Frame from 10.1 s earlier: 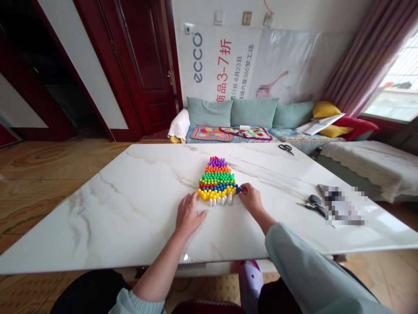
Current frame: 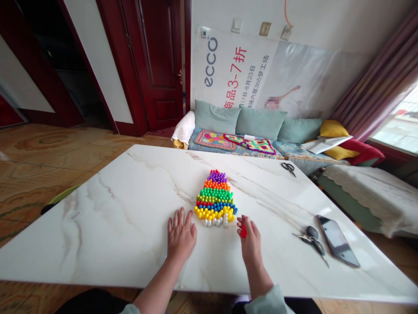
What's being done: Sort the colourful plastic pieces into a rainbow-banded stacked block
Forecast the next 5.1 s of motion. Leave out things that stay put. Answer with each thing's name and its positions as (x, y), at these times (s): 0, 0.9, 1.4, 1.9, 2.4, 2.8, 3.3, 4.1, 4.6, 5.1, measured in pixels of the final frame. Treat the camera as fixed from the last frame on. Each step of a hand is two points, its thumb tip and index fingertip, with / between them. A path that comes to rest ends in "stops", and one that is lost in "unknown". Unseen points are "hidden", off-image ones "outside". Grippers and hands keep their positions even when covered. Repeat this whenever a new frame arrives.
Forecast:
red plastic peg piece: (243, 231) (216, 205) (223, 168) (219, 172) stops
left hand: (192, 224)/(191, 212) (190, 226)/(191, 211) (189, 227)/(192, 211) (190, 227)/(192, 211) (192, 224)/(191, 211) (191, 225)/(191, 211) (190, 225)/(190, 212) (191, 225)/(191, 212) (190, 238)/(182, 204) (191, 246)/(187, 207)
right hand: (246, 217)/(240, 216) (215, 207)/(215, 209) (226, 168)/(222, 167) (220, 167)/(221, 169) (235, 222)/(244, 213) (223, 226)/(237, 214) unknown

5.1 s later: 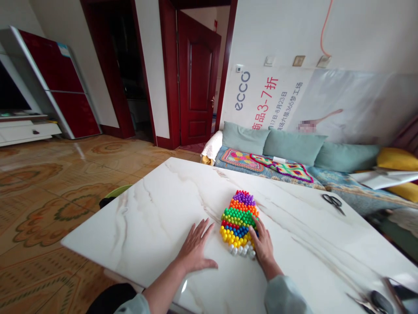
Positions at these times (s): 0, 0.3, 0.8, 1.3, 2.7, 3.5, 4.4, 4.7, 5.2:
bunch of colourful plastic peg pieces: (239, 223) (237, 223) (217, 215) (204, 212) (191, 209) (192, 212) (190, 210) (189, 213) (187, 207)
left hand: (215, 269)/(213, 224) (215, 269)/(212, 223) (215, 264)/(212, 222) (206, 238)/(207, 220) (232, 226)/(235, 208) (218, 195)/(216, 192) (193, 232)/(194, 216) (207, 279)/(209, 249) (169, 226)/(162, 212)
right hand: (251, 227)/(252, 217) (247, 226)/(250, 217) (211, 217)/(217, 208) (248, 193)/(246, 191) (253, 245)/(253, 228) stops

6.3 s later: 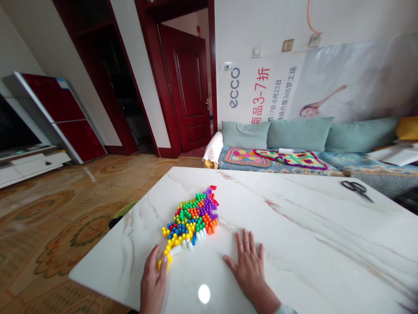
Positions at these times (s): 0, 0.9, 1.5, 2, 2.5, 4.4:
bunch of colourful plastic peg pieces: (193, 222) (197, 223) (232, 234) (240, 234) (242, 233) (240, 245)
left hand: (164, 257)/(159, 246) (186, 205)/(187, 202) (231, 203)/(230, 199) (209, 180)/(206, 176) (244, 200)/(245, 195) (226, 312)/(214, 250)
right hand: (223, 253)/(236, 232) (205, 210)/(211, 201) (240, 214)/(242, 205) (253, 208)/(251, 210) (248, 209)/(250, 200) (283, 218)/(276, 213)

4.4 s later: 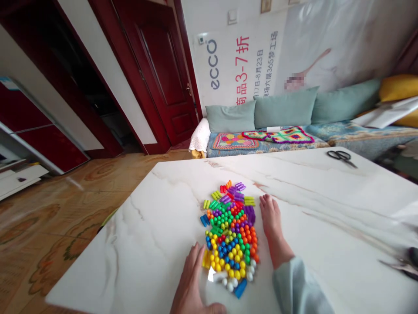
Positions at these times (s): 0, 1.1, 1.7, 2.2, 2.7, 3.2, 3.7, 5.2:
bunch of colourful plastic peg pieces: (229, 235) (225, 209) (224, 218) (225, 230) (224, 236) (225, 229) (224, 230) (222, 219)
left hand: (218, 305)/(202, 246) (218, 210)/(216, 199) (226, 217)/(219, 197) (218, 208)/(215, 197) (221, 265)/(214, 224) (222, 234)/(217, 216) (221, 223)/(225, 208) (207, 231)/(200, 214)
right hand: (270, 200)/(264, 195) (242, 202)/(242, 192) (228, 207)/(231, 193) (231, 206)/(229, 196) (247, 247)/(250, 221) (232, 238)/(235, 219) (225, 223)/(225, 209) (221, 183)/(227, 179)

